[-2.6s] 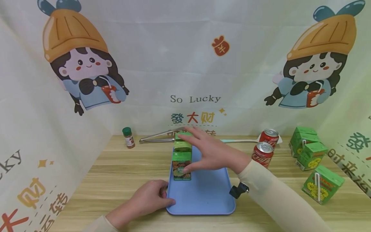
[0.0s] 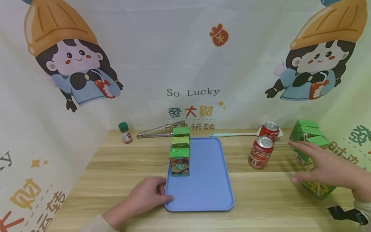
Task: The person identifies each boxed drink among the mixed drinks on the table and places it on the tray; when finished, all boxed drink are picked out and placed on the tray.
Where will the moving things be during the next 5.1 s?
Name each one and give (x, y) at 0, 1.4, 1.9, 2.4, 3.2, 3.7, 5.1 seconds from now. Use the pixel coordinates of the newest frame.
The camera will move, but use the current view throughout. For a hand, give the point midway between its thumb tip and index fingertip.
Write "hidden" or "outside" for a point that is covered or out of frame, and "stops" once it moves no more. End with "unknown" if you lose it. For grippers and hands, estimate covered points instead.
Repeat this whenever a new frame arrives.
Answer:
green drink carton with yellow flowers: (321, 184) (321, 184) (322, 180) (322, 181) (321, 180) (314, 178) (286, 178)
right hand: (278, 157) (297, 166) (297, 169) (298, 171) (297, 170) (292, 168) (267, 167)

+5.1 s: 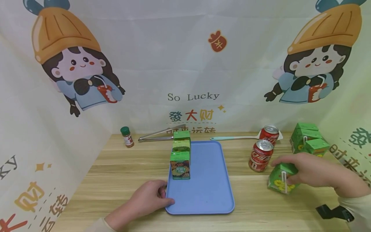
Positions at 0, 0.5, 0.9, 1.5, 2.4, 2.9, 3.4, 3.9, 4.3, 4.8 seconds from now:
green drink carton with yellow flowers: (283, 179) (271, 175) (258, 168) (243, 160) (221, 147) (214, 144) (210, 142) stops
right hand: (267, 170) (255, 168) (244, 163) (229, 153) (209, 141) (202, 138) (199, 136) stops

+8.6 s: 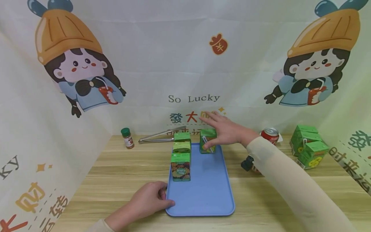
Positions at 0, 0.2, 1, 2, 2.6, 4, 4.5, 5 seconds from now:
right hand: (197, 130) (199, 130) (214, 130) (242, 133) (256, 134) (281, 145) (285, 150) (288, 151)

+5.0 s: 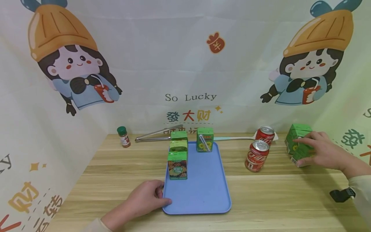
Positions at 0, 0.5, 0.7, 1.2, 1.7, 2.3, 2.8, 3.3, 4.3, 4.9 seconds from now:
right hand: (284, 149) (286, 148) (286, 147) (287, 146) (288, 146) (292, 145) stops

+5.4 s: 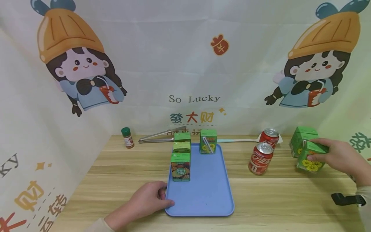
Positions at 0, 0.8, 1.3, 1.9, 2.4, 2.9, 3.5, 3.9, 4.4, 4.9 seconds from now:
green drink carton with yellow flowers: (311, 156) (309, 152) (301, 147) (285, 135) (267, 128) (240, 133) (223, 145) (216, 150) (212, 153) (211, 152)
right hand: (296, 147) (292, 142) (285, 137) (269, 126) (251, 122) (227, 127) (211, 138) (205, 143) (201, 145) (199, 144)

